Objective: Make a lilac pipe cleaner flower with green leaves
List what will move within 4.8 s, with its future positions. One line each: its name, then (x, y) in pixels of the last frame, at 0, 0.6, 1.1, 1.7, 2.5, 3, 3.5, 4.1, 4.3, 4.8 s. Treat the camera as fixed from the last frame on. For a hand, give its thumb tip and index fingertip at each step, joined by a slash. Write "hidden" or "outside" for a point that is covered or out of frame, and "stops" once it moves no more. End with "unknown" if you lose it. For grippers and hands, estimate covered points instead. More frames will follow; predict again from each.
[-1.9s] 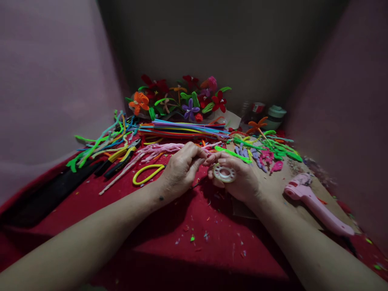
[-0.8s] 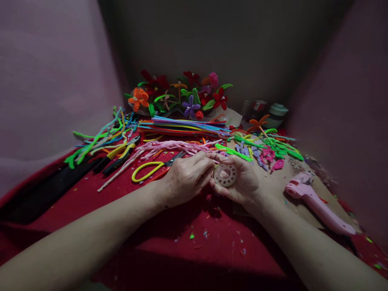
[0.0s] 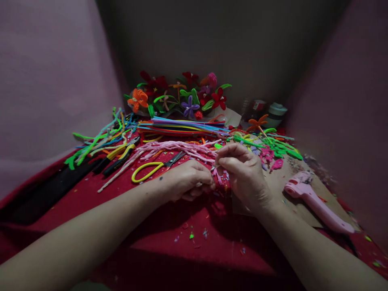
thin wire stem with white stamens: hidden hidden hidden (215, 139) (211, 162) (212, 161) (211, 160) (207, 166) (209, 164) (210, 157)
lilac pipe cleaner petal: (241, 149) (241, 149) (241, 149) (241, 149) (241, 149) (241, 149) (241, 149) (240, 149) (239, 149) (256, 127)
bright green pipe cleaner leaf: (220, 147) (220, 147) (220, 147) (220, 147) (220, 147) (231, 145) (232, 150) stops
left hand: (213, 180)/(208, 184) (203, 174)/(197, 180) (218, 186)/(208, 189) (226, 142)/(217, 151) (221, 153)/(219, 161) (221, 153)/(219, 162) (218, 150)/(220, 157) (219, 153)/(218, 160) (222, 154)/(220, 161) (218, 150)/(219, 155)
right hand: (220, 161)/(221, 156) (221, 182)/(227, 179) (221, 165)/(227, 173) (247, 130)/(240, 131) (241, 155)/(240, 153) (236, 149)/(234, 155) (254, 148)/(248, 147) (245, 158)/(242, 155) (245, 158)/(241, 155) (258, 139)/(257, 137)

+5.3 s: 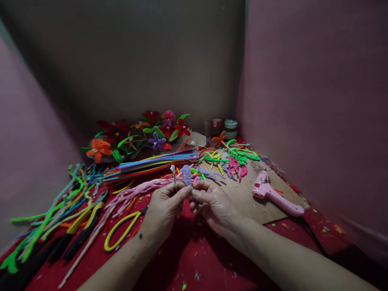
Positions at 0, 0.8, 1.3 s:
thin wire stem with white stamens: (176, 186) (191, 196) (188, 196)
lilac pipe cleaner petal: (187, 175) (198, 188) (201, 182)
left hand: (192, 188)/(190, 197) (199, 200)/(194, 211) (198, 198)/(198, 206)
right hand: (191, 194)/(196, 188) (197, 182)/(200, 186) (210, 175)/(206, 183)

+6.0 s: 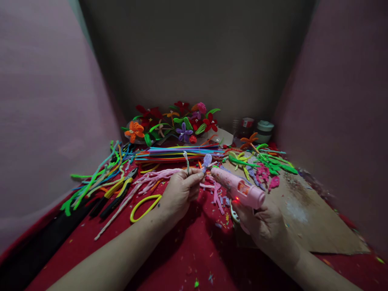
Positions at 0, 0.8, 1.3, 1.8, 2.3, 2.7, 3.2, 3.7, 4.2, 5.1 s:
pink hot glue gun: hidden (240, 191) (245, 197) (297, 215) (313, 235) stops
thin wire stem with white stamens: (188, 169) (188, 169) (185, 168) (191, 172) (200, 182) (204, 182) (209, 185) (212, 188) (217, 189) (220, 190)
lilac pipe cleaner petal: (207, 161) (207, 160) (208, 161) (215, 166) (232, 179) (238, 176) (234, 172) (232, 172) (232, 172) (228, 171)
left hand: (206, 175)/(204, 178) (205, 173)/(203, 178) (203, 173)/(202, 176) (210, 180)/(209, 183) (220, 192)/(220, 198) (209, 174)/(220, 184) (215, 181)/(211, 192) (217, 182)/(211, 196) (220, 186)/(214, 199) (222, 192)/(221, 197)

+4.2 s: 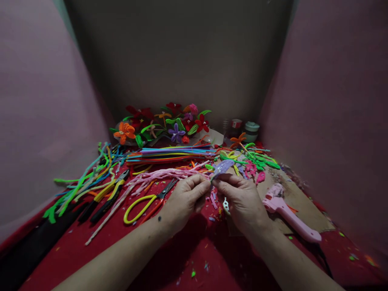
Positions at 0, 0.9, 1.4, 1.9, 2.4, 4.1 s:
thin wire stem with white stamens: (209, 184) (213, 184) (203, 174) (201, 174) (203, 180) (210, 190)
lilac pipe cleaner petal: (222, 168) (219, 167) (205, 155) (202, 157) (207, 157) (216, 169)
lilac pipe cleaner petal: hidden hidden (243, 174) (236, 172) (215, 170) (230, 179)
left hand: (212, 181)/(207, 194) (214, 186)/(213, 191) (206, 176)/(203, 182) (204, 174)/(203, 181) (209, 178)/(212, 179) (217, 187)/(216, 196)
right hand: (213, 182)/(210, 179) (214, 187)/(213, 187) (238, 166)/(234, 163) (237, 172)/(234, 177) (214, 185)/(216, 197) (229, 179)/(230, 187)

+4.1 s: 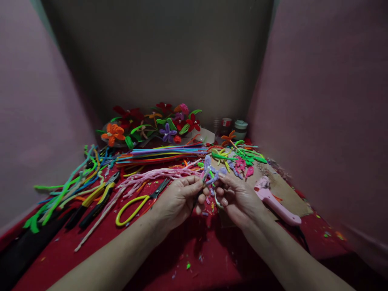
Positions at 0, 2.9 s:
pink hot glue gun: (275, 204) (208, 168)
thin wire stem with white stamens: (201, 185) (178, 163)
lilac pipe cleaner petal: (207, 165) (178, 149)
lilac pipe cleaner petal: (219, 174) (189, 156)
left hand: (208, 182)/(207, 191) (180, 163)/(182, 170)
right hand: (218, 174)/(220, 181) (210, 181)/(201, 163)

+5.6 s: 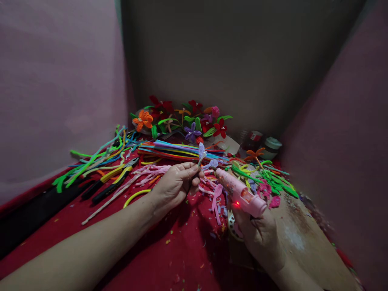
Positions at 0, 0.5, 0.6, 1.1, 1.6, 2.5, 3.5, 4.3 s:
pink hot glue gun: hidden (272, 214) (286, 224) (317, 264) stops
thin wire stem with white stamens: (199, 166) (197, 164) (198, 165) (210, 178) (209, 189) (209, 192) (212, 187) (216, 192)
lilac pipe cleaner petal: (202, 151) (199, 148) (200, 150) (216, 160) (218, 162) (217, 163) (218, 163) (219, 170)
lilac pipe cleaner petal: (212, 164) (214, 159) (216, 161) (235, 177) (237, 171) (227, 166) (233, 173) (233, 177)
left hand: (202, 167)/(201, 175) (199, 167)/(198, 170) (200, 168)/(200, 172) (213, 182)/(214, 191) (219, 183)/(219, 189) (219, 185)/(213, 192) (220, 185)/(213, 193) (223, 193)/(215, 197)

